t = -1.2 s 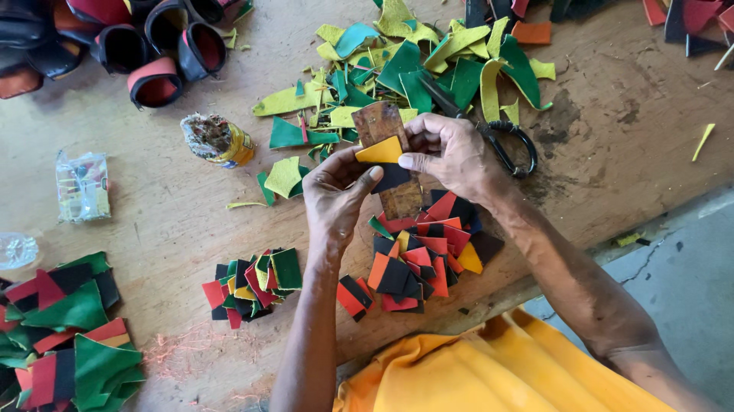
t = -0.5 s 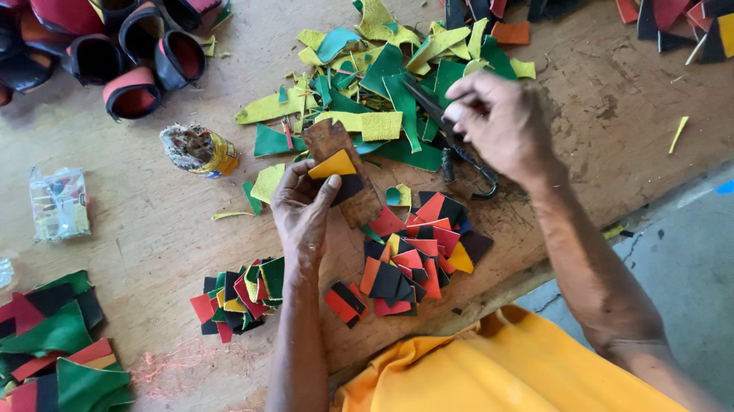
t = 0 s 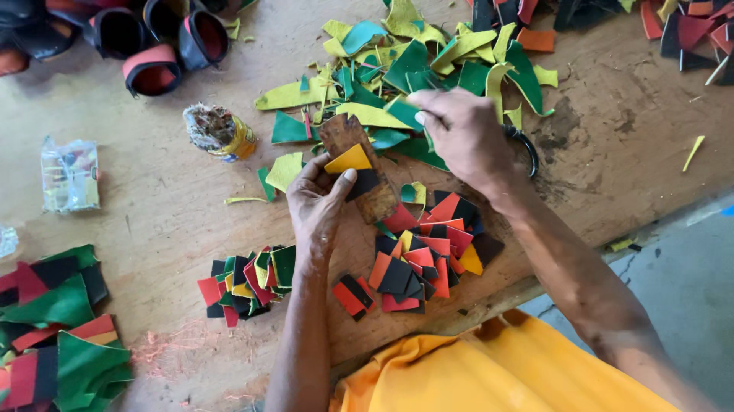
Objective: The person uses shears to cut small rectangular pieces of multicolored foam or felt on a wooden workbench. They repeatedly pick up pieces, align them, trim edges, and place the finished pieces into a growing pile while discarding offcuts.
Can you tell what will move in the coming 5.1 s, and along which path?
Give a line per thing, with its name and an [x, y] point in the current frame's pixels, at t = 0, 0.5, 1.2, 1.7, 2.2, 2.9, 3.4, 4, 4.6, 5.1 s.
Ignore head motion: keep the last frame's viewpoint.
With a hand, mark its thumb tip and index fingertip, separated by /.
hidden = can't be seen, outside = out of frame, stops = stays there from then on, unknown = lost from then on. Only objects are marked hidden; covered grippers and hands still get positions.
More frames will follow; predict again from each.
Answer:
yellow and black foam piece: [353, 168] [356, 165] [349, 172] [342, 175] [345, 175] [348, 176] [349, 175] [345, 182] [302, 251] hidden
green rectangular foam piece: [406, 112] [386, 154] [380, 165] [375, 167] [377, 168] [379, 169] [379, 172] [424, 100] [322, 251] [301, 254]
left hand: [352, 171]/[341, 154] [354, 169]/[343, 149] [362, 172]/[345, 158] [364, 173]/[344, 159] [367, 173]/[353, 158] [369, 174]/[354, 164] [368, 174]/[348, 162] [341, 182]/[330, 166] [292, 247]/[287, 245] [313, 264]/[270, 236]
right hand: [420, 113]/[411, 92] [402, 155]/[400, 144] [391, 165]/[394, 155] [388, 164]/[383, 151] [381, 165]/[384, 159] [384, 167]/[386, 160] [385, 172]/[390, 165] [429, 100]/[424, 80] [341, 239]/[317, 234] [321, 248]/[289, 232]

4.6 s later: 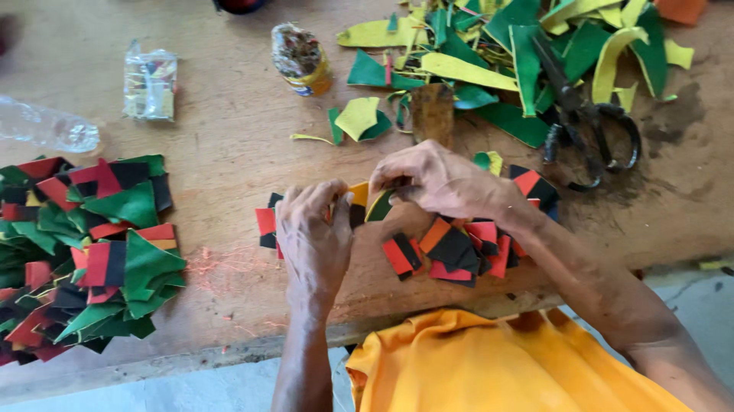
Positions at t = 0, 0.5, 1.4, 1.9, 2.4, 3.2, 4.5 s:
green rectangular foam piece: [380, 205] [354, 203] [348, 205] stops
green foam scrap with yellow back: [358, 117] [358, 117] [363, 111] [410, 134] [426, 123] [486, 223] [506, 238]
left hand: [348, 196]/[344, 192] [362, 218]/[327, 182] [383, 148]/[374, 118] [402, 143]/[402, 111] [428, 145]/[402, 89] [461, 233]/[462, 214] [484, 226]/[469, 238]
right hand: [397, 198]/[375, 188] [373, 203]/[346, 182] [448, 175]/[443, 151] [501, 104]/[497, 84] [438, 155]/[440, 122] [479, 239]/[484, 225] [489, 220]/[498, 233]

